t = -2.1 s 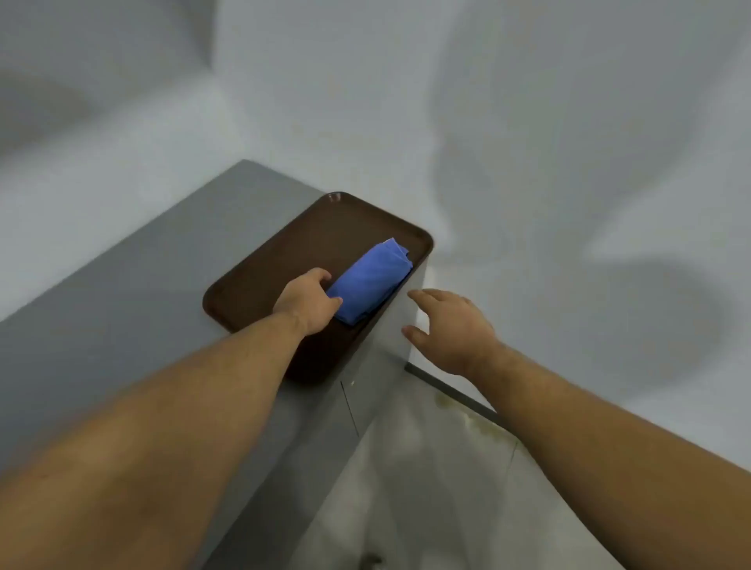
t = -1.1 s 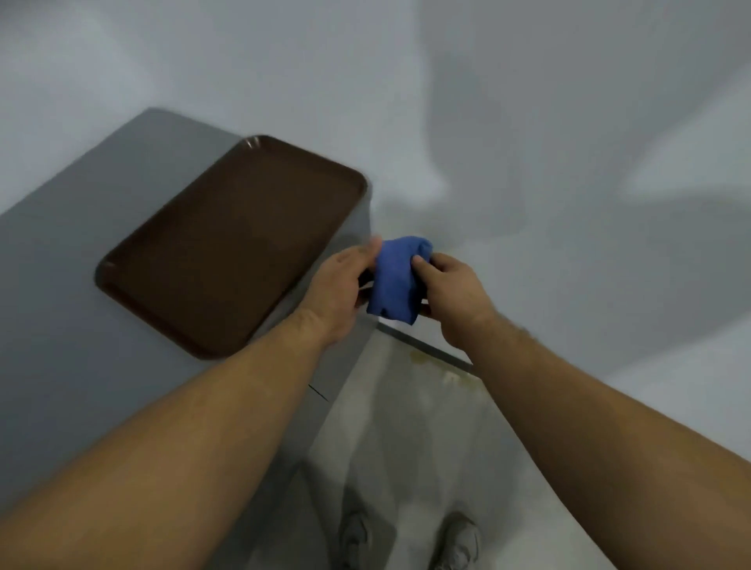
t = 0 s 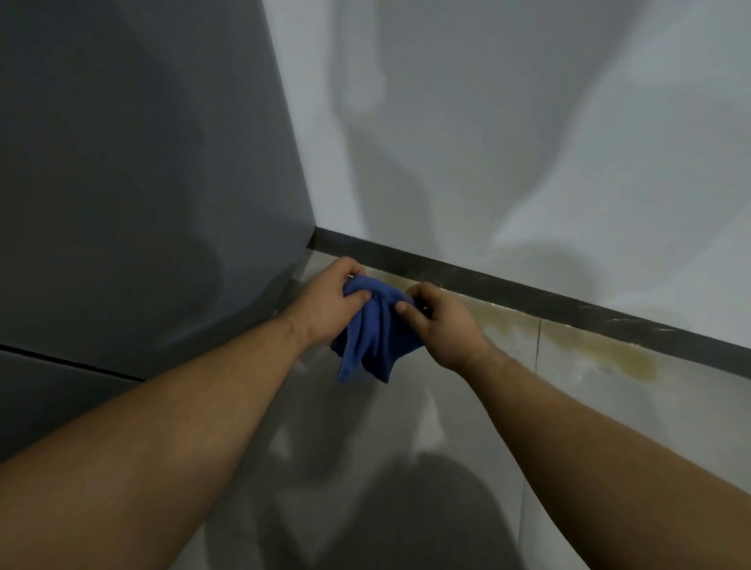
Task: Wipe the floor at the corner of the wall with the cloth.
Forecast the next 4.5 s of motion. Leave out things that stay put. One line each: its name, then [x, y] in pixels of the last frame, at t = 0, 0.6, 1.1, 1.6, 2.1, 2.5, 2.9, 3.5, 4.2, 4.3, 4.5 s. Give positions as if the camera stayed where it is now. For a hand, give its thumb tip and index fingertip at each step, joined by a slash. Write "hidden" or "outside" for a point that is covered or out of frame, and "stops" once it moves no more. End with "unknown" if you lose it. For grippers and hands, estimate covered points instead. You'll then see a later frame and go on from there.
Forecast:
blue cloth: [375, 326] [391, 326] [383, 325] [396, 322] [396, 305] [400, 306] [412, 326] [443, 328] [477, 331] [493, 342] [489, 352]
left hand: [363, 289]/[366, 285] [364, 295]/[356, 271] [364, 320]/[360, 297] [355, 316]/[348, 301] [357, 320]/[351, 297] [361, 322]/[353, 299] [388, 328]/[380, 303] [414, 331]/[406, 307] [429, 342]/[420, 311] stops
right hand: [395, 303]/[401, 306] [420, 299]/[423, 293] [403, 332]/[410, 304] [364, 331]/[368, 302] [370, 304]/[378, 279] [377, 303]/[383, 278] [388, 325]/[389, 300] [415, 326]/[420, 298] [456, 326]/[462, 300] [469, 333]/[479, 309] [458, 348]/[468, 321]

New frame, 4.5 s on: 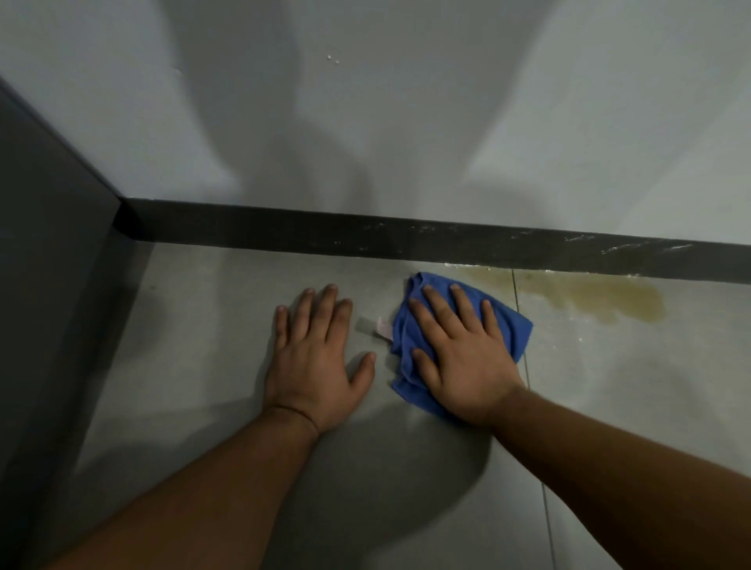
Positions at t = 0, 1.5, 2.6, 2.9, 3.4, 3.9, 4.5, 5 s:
blue cloth: [455, 338] [380, 273] [372, 231] [449, 246] [284, 243] [397, 262] [416, 313] [466, 317]
left hand: [371, 351]/[344, 297] [362, 348]/[322, 298] [361, 350]/[324, 300] [361, 347]/[323, 295] [365, 344]/[326, 292] [362, 349]/[325, 297] [357, 351]/[327, 297] [364, 332]/[337, 286]
right hand: [411, 345]/[417, 299] [367, 292]/[354, 275] [392, 261]/[382, 246] [471, 270]/[456, 256] [304, 273]/[297, 257] [417, 294]/[404, 270] [375, 330]/[366, 288] [428, 328]/[424, 285]

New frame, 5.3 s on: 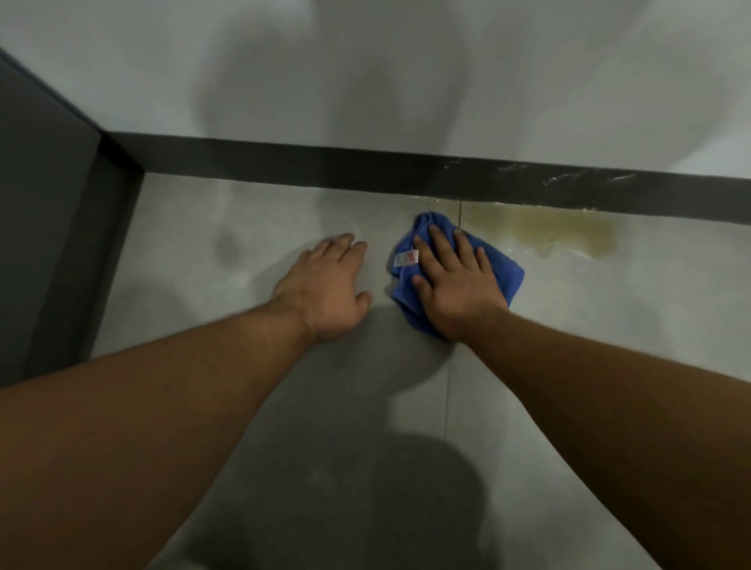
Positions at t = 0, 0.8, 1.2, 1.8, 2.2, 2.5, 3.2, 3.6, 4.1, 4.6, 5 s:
blue cloth: [452, 271] [455, 274] [500, 270] [465, 288] [471, 284] [468, 255] [526, 264] [522, 260] [544, 260] [550, 261] [562, 271]
left hand: [372, 287]/[362, 230] [403, 257]/[403, 227] [467, 268]/[477, 244] [501, 292]/[478, 240] [509, 286]/[486, 235] [496, 249]/[495, 212] [556, 274]/[559, 228] [551, 262]/[553, 218] [573, 264]/[577, 218] [577, 268]/[593, 223] [589, 287]/[604, 243]
right hand: [414, 272]/[420, 237] [409, 274]/[416, 237] [467, 264]/[467, 231] [605, 283]/[647, 261] [605, 283]/[648, 263] [605, 283]/[648, 263] [615, 287]/[650, 263] [621, 290]/[653, 268] [624, 293]/[656, 270] [625, 294]/[654, 270] [640, 303]/[676, 279]

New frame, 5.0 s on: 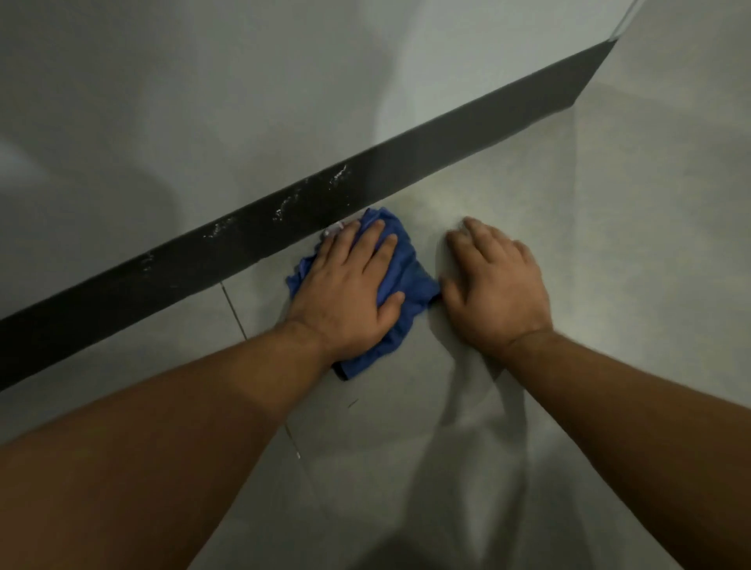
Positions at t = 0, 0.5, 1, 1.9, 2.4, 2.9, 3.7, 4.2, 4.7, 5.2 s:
blue cloth: [366, 288] [404, 263] [408, 262] [340, 285] [345, 251] [277, 255] [287, 234] [370, 224] [298, 255] [252, 292]
left hand: [397, 289]/[384, 236] [435, 263]/[424, 216] [440, 268]/[433, 218] [239, 362]/[225, 324] [204, 401]/[189, 359] [205, 400]/[190, 357] [205, 401]/[189, 359] [205, 402]/[189, 359] [212, 400]/[188, 356] [145, 397]/[137, 365]
right hand: [449, 273]/[462, 230] [496, 272]/[499, 233] [491, 271]/[497, 232] [375, 291]/[383, 253] [362, 226]/[366, 218] [293, 228]/[298, 215] [309, 220]/[294, 195] [379, 206]/[386, 185] [296, 246]/[313, 223] [255, 284]/[245, 261]

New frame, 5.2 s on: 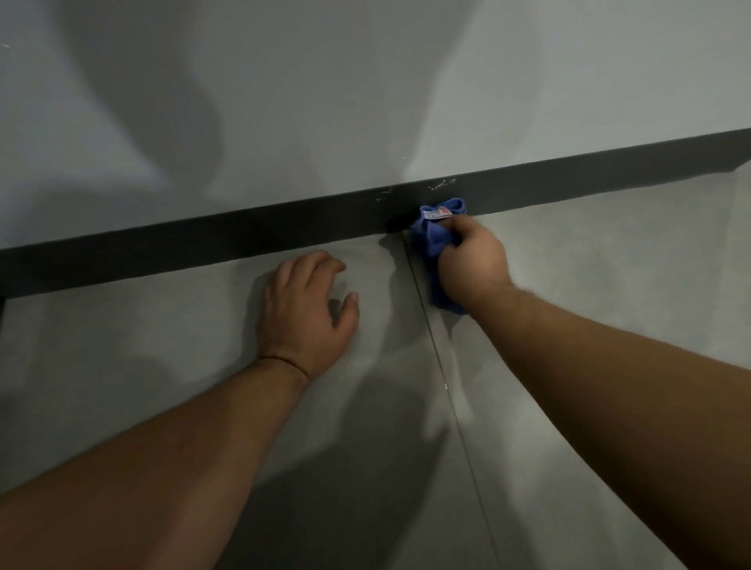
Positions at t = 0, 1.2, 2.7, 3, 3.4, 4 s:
blue cloth: [437, 246] [348, 236] [370, 246] [273, 269] [190, 278] [296, 259]
left hand: [352, 297]/[338, 273] [331, 303]/[308, 270] [288, 315]/[267, 287] [210, 340]/[203, 312] [212, 339]/[194, 314] [264, 335]/[243, 294]
right hand: [446, 239]/[438, 219] [350, 239]/[341, 228] [371, 270]/[361, 242] [276, 297]/[260, 271] [204, 314]/[175, 273] [305, 272]/[284, 252]

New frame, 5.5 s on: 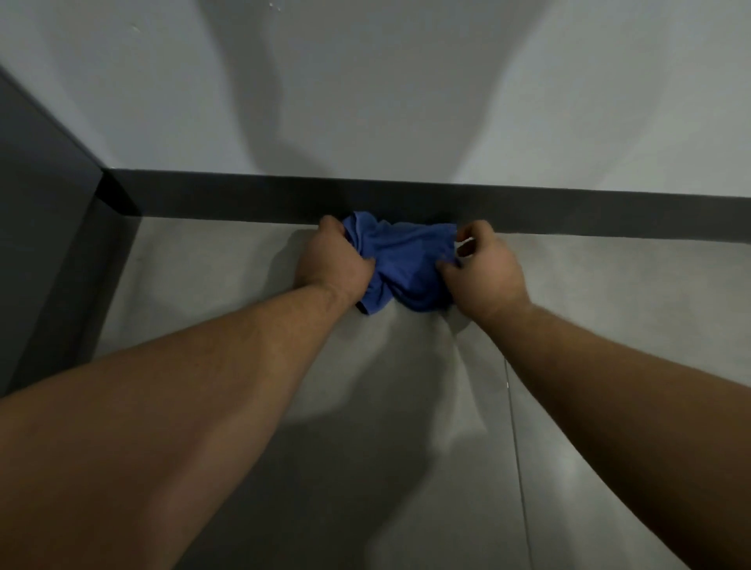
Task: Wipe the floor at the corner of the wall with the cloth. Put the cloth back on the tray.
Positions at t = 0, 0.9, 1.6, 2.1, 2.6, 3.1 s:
blue cloth: [405, 262] [403, 193] hidden hidden hidden hidden
left hand: [367, 250]/[349, 235] [323, 203]/[343, 168] unknown
right hand: [442, 258]/[459, 242] [465, 205]/[469, 148] unknown

